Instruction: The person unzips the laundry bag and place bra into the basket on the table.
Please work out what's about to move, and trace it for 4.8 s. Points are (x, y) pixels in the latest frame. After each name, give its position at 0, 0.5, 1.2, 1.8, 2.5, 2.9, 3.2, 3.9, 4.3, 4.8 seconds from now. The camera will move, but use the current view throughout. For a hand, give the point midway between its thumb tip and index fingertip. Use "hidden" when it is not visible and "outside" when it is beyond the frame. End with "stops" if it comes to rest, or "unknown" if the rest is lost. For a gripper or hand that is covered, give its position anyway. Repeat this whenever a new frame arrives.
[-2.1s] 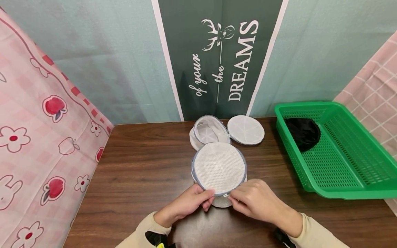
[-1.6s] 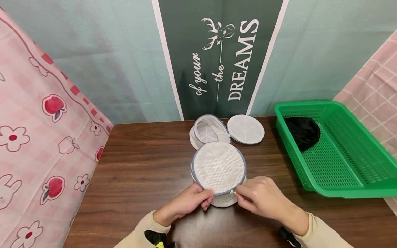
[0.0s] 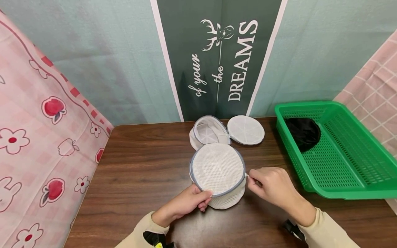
left hand: (213, 202) (212, 203) (212, 202) (212, 200) (213, 203) (214, 202) (217, 202) (221, 201) stops
right hand: (262, 183) (265, 174) (265, 174) (268, 178) (268, 184) (264, 188) (259, 195) (246, 202) (242, 205) (240, 206)

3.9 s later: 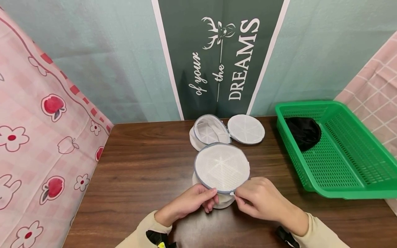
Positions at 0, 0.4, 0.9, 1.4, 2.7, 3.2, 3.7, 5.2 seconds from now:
right hand: (246, 201) (242, 204) (240, 205) (240, 205) (250, 200) (257, 195) (263, 191) (262, 185)

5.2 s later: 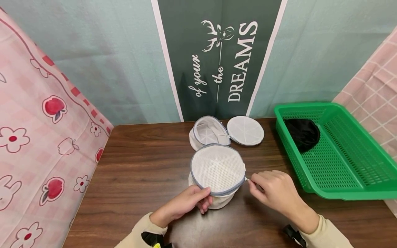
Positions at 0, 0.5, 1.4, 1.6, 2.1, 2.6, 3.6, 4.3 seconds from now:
left hand: (214, 200) (201, 188) (195, 174) stops
right hand: (261, 186) (259, 185) (213, 196) (211, 195) (212, 194) (210, 194) (215, 189) (238, 174)

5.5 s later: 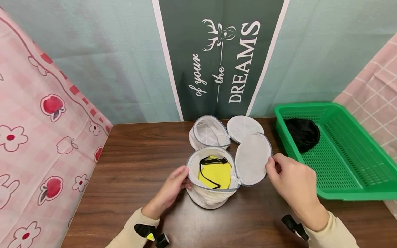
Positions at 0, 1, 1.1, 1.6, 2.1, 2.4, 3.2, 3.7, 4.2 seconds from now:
right hand: (282, 168) (291, 185) (291, 187) (285, 192) (282, 189) (276, 181) (237, 167) (224, 164) (220, 169)

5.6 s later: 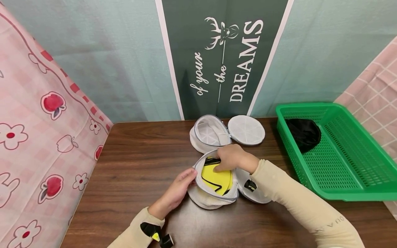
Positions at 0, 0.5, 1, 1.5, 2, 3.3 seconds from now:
right hand: (224, 169) (221, 165) (226, 162) (230, 159) (231, 162) unknown

